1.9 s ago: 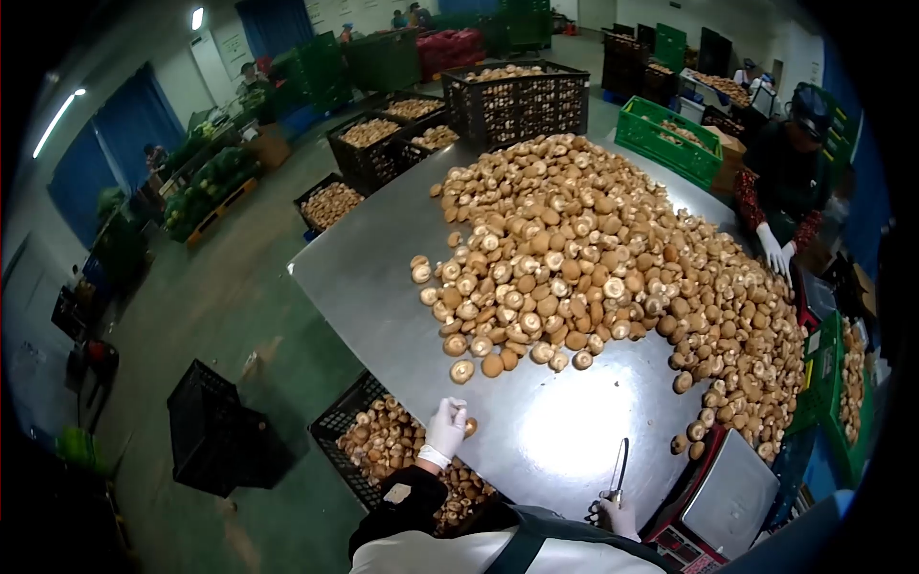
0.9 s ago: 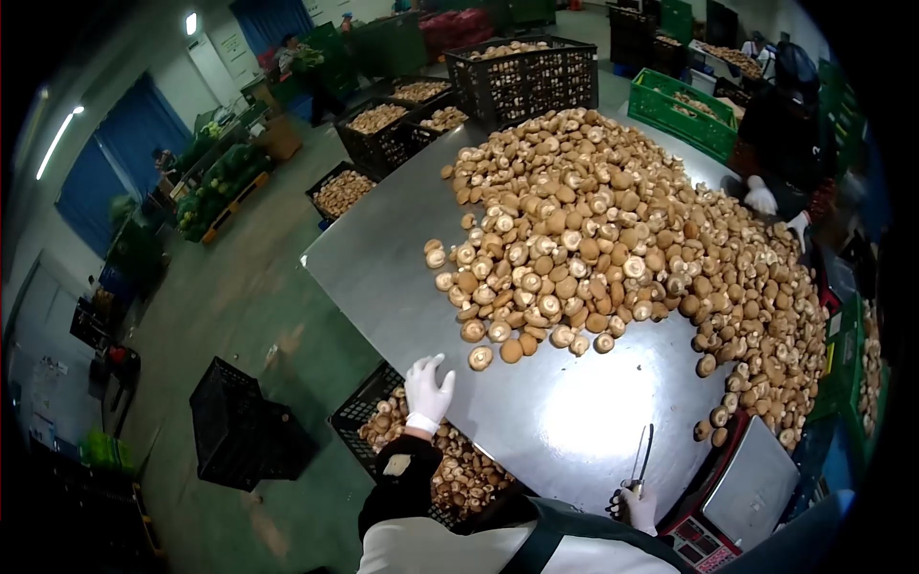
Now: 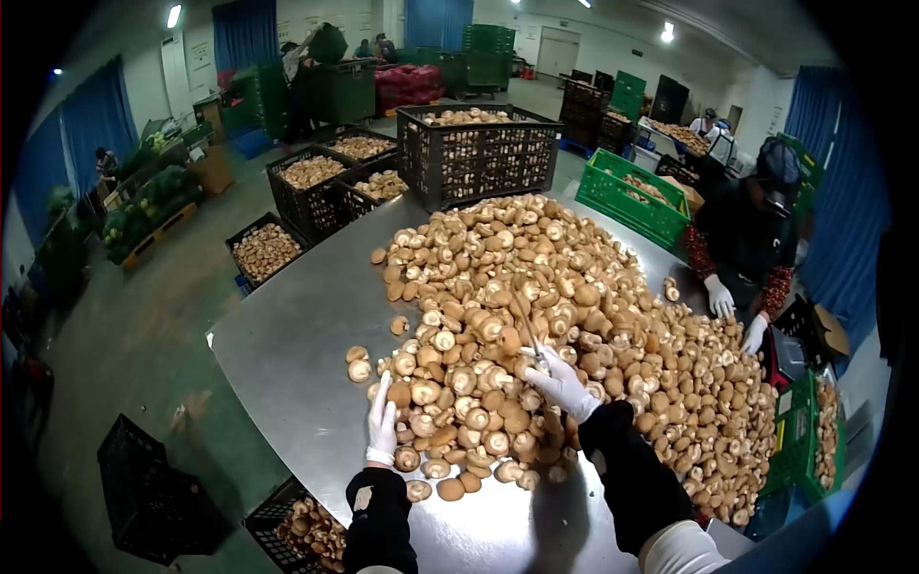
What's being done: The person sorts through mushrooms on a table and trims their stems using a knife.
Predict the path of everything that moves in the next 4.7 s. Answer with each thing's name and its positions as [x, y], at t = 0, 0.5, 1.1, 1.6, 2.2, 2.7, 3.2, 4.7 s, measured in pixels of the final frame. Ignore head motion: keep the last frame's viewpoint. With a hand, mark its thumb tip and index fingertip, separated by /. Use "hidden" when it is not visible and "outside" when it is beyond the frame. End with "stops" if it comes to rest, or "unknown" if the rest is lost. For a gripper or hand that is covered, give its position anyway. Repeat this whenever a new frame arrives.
curved knife with wooden handle: [530, 330] [548, 392] [631, 454] [656, 497] [647, 515] [672, 536] [634, 571] outside
heap of mushrooms: [467, 409] [507, 446] [558, 489] [548, 480] [563, 489] [609, 505] [574, 514] [574, 514]
left hand: [398, 402]/[390, 379] [487, 425]/[484, 390] [612, 465]/[619, 424] [452, 436]/[450, 413] [535, 485]/[539, 455] [613, 479]/[620, 455] [519, 431]/[519, 415] [413, 556]/[404, 537]
right hand: [527, 374]/[525, 350] [545, 426]/[542, 410] [612, 481]/[622, 459] [635, 521]/[645, 502] [626, 538]/[634, 522] [647, 557]/[656, 541] outside outside

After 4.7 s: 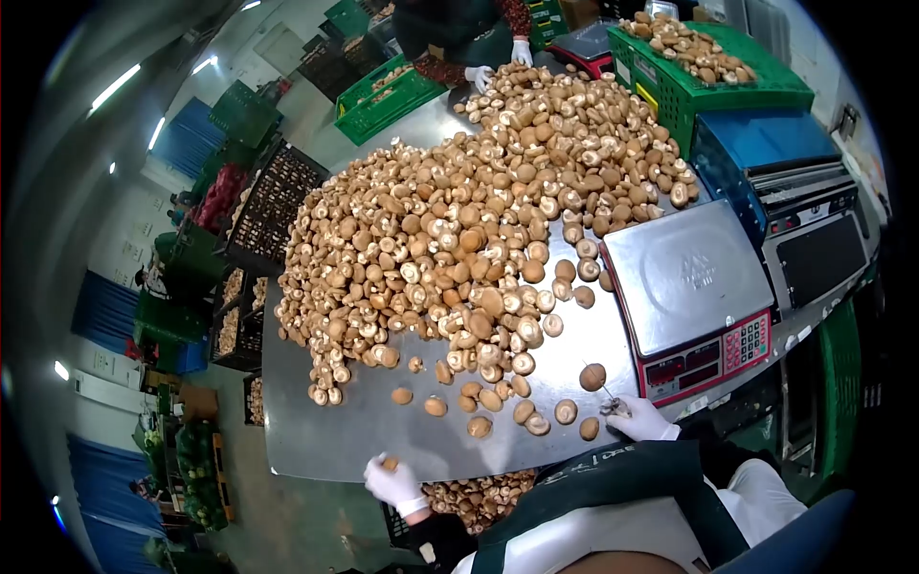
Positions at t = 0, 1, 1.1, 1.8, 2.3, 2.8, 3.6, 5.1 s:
curved knife with wooden handle: [610, 397] [585, 363] [581, 369] [586, 368] [602, 366] [609, 377] [627, 388] [594, 356]
small brown mushroom: hidden hidden hidden [505, 384] [400, 471] hidden hidden hidden
left hand: [397, 466]/[375, 458] [506, 353]/[503, 331] [513, 346]/[512, 322] [507, 391]/[502, 372] [402, 468]/[400, 460] [504, 461]/[458, 429] [532, 435]/[481, 404] [528, 428]/[495, 383]
right hand: [607, 419]/[606, 406] [583, 405]/[580, 397] [580, 410]/[577, 401] [587, 411]/[585, 405] [604, 404]/[601, 400] [615, 407]/[611, 400] [630, 429]/[625, 413] [523, 430]/[512, 369]

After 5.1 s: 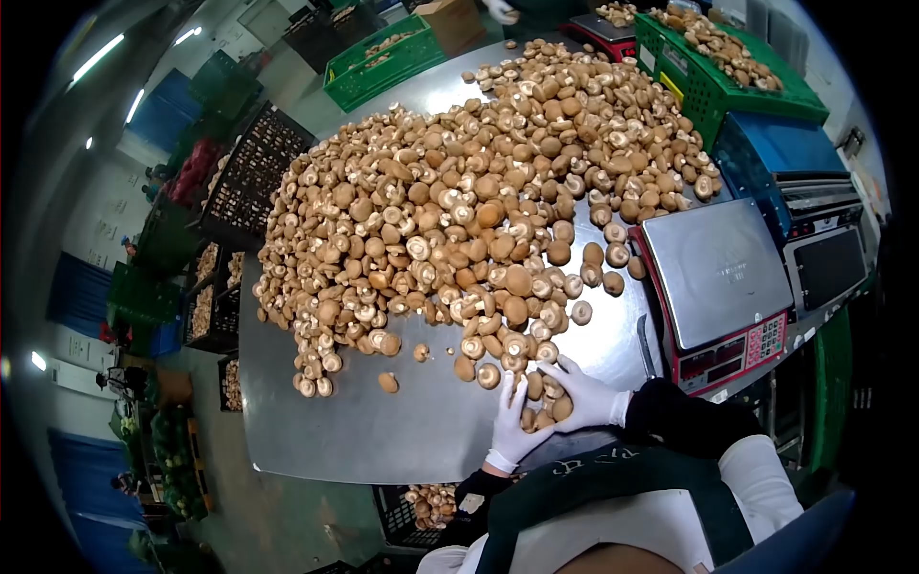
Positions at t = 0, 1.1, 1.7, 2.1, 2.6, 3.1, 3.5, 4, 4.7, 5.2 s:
curved knife with wooden handle: [645, 349] [645, 349] [642, 350] [632, 399] [613, 405] [587, 464] [585, 449] [598, 424] [621, 393] [624, 383]
brown mushroom: hidden [504, 352] [488, 379] [502, 467] [547, 440] [578, 461] [555, 478] [506, 485] hidden hidden
brown mushroom: hidden [530, 455] [530, 455] [530, 455] [530, 455] [530, 455] [530, 455] [530, 455] [592, 160] hidden
left hand: [557, 425]/[524, 377] [475, 181]/[460, 163] [496, 384]/[477, 366] [502, 466]/[495, 451] [543, 438]/[531, 410] [591, 466]/[583, 443] [567, 475]/[549, 461] [523, 474]/[508, 468] [542, 202]/[528, 193] [584, 329]/[594, 304]
right hand: [557, 428]/[544, 361] [606, 193]/[603, 147] [634, 380]/[631, 362] [636, 413]/[623, 394] [622, 426]/[616, 408] [609, 449]/[612, 435] [609, 439]/[613, 431] [619, 426]/[622, 420] [625, 413]/[622, 411] [623, 407]/[622, 405]

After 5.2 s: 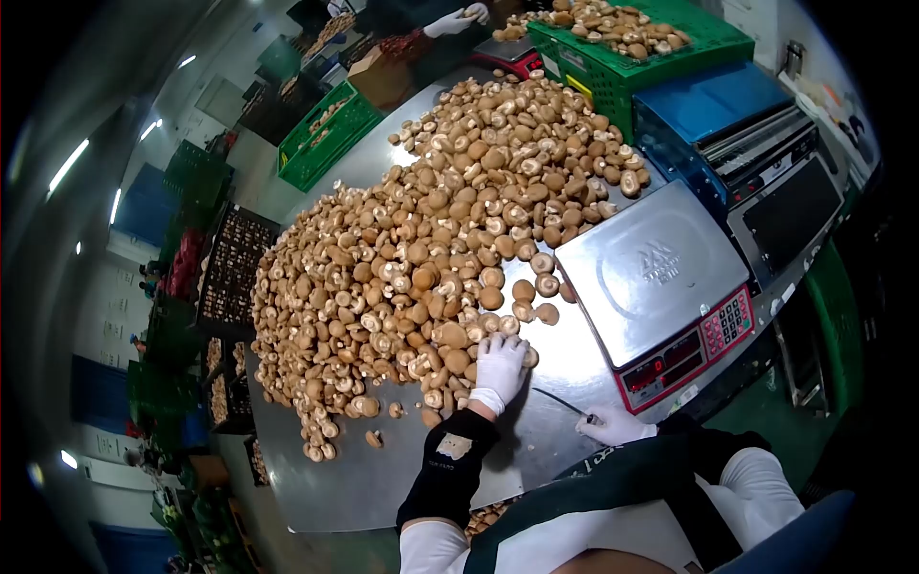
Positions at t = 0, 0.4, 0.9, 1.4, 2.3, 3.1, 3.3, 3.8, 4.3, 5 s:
curved knife with wooden handle: [572, 408] [552, 421] [527, 458] [567, 441] [579, 384] [530, 374] stops
mushroom with pale underside: [528, 356] [544, 432] [527, 448] [499, 472] hidden hidden hidden hidden hidden hidden
handful of mushrooms: hidden hidden hidden [468, 382] [468, 382] [460, 408] [465, 406] [467, 405] [401, 182] hidden
small handful of mushrooms: hidden hidden hidden hidden hidden hidden hidden hidden [416, 401] [448, 424]
left hand: [523, 365]/[527, 340] [555, 444]/[546, 413] [543, 455]/[526, 440] [519, 474]/[496, 461] [440, 344]/[410, 315] [442, 428]/[401, 425] [443, 418]/[416, 409] [423, 410]/[436, 390] [329, 219]/[328, 209] [521, 491]/[514, 469]
right hand: [578, 429]/[581, 426] [569, 439]/[561, 424] [556, 452]/[536, 437] [590, 444]/[586, 434] [592, 421]/[596, 377] [483, 419]/[456, 369] [470, 417]/[446, 365] [456, 421]/[432, 388] [414, 182]/[443, 142] [478, 429]/[453, 412]

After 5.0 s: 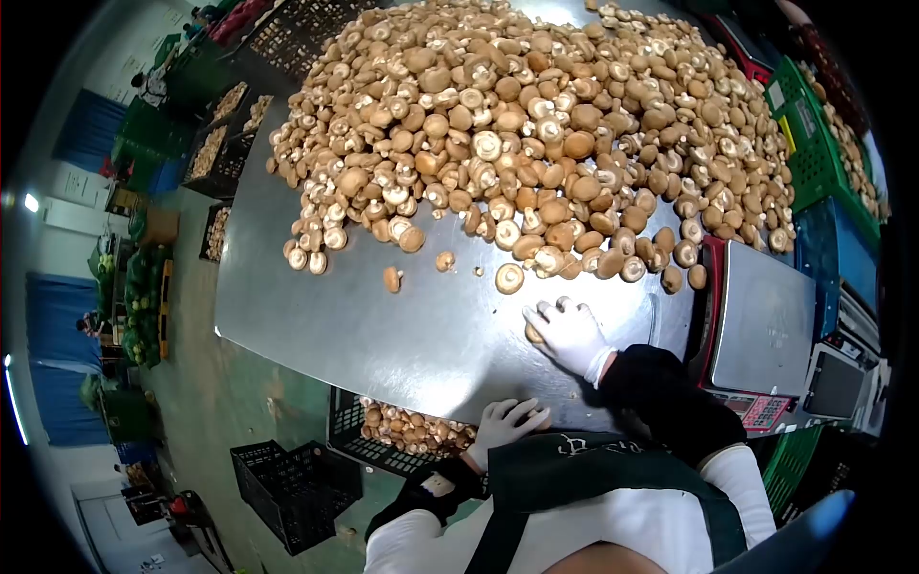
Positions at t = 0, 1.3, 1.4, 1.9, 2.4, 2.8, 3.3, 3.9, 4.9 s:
curved knife with wooden handle: [653, 321] [653, 321] [653, 321] [653, 321] [653, 321] [653, 321] [653, 321] [657, 371] [577, 460]
small handful of mushrooms: [538, 330] [565, 330] [581, 332] hidden hidden hidden hidden hidden hidden
brown mushroom: hidden hidden hidden hidden hidden [631, 291] [598, 362] [537, 393] [572, 442]
left hand: [532, 434]/[544, 408] [548, 336]/[550, 309] [563, 328]/[565, 310] [603, 151]/[589, 118] [543, 276]/[543, 237] [515, 303]/[493, 268] [596, 381]/[592, 337] [544, 402]/[535, 379] [568, 454]/[570, 429]
right hand: [538, 344]/[528, 311] [583, 310]/[558, 311] [592, 306]/[567, 308] [664, 147]/[653, 144] [604, 252]/[593, 216] [631, 301]/[625, 268] [607, 375]/[598, 342] [640, 395]/[641, 377] [605, 459]/[614, 451]

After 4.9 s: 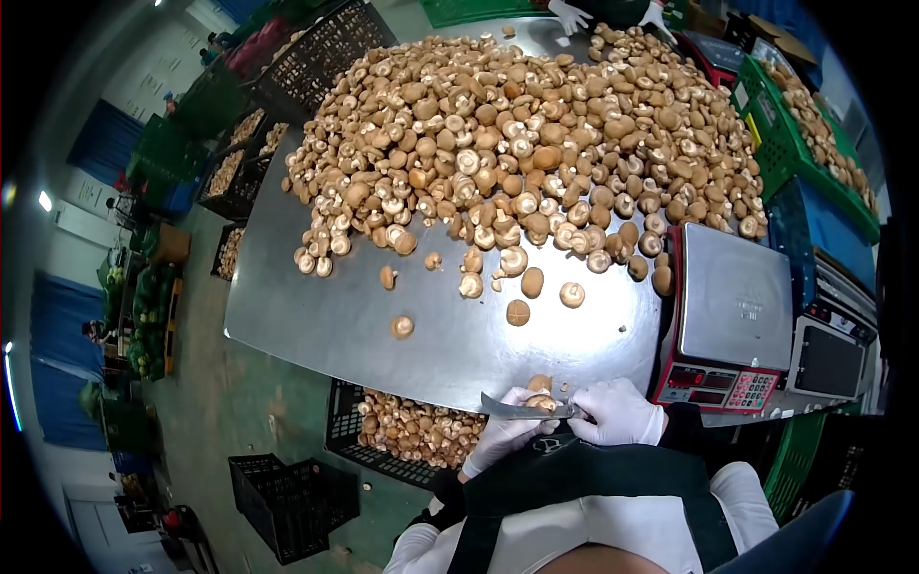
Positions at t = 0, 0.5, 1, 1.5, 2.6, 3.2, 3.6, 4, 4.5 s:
curved knife with wooden handle: [541, 412] [597, 360] [632, 306] stops
brown mushroom: [541, 405] [469, 386] hidden hidden hidden hidden hidden hidden hidden
mushroom with pale underside: [572, 294] [572, 294] [571, 295] [536, 298] hidden hidden hidden hidden hidden
handful of mushrooms: hidden hidden hidden hidden [535, 391] hidden hidden hidden [631, 211]
left hand: [537, 413]/[540, 395] [474, 390]/[464, 370] [406, 319]/[402, 309] [490, 272]/[470, 244] [532, 411]/[554, 390] [546, 419]/[570, 406] [567, 412]/[583, 403] [586, 371]/[596, 365] [605, 174]/[617, 177]
right hand: [575, 421]/[584, 415] [608, 387]/[611, 379] [561, 330]/[571, 285] [534, 306]/[542, 283] [561, 243]/[557, 233] [518, 282]/[498, 252] [549, 273]/[533, 229] [567, 395]/[554, 379] [652, 225]/[634, 208]

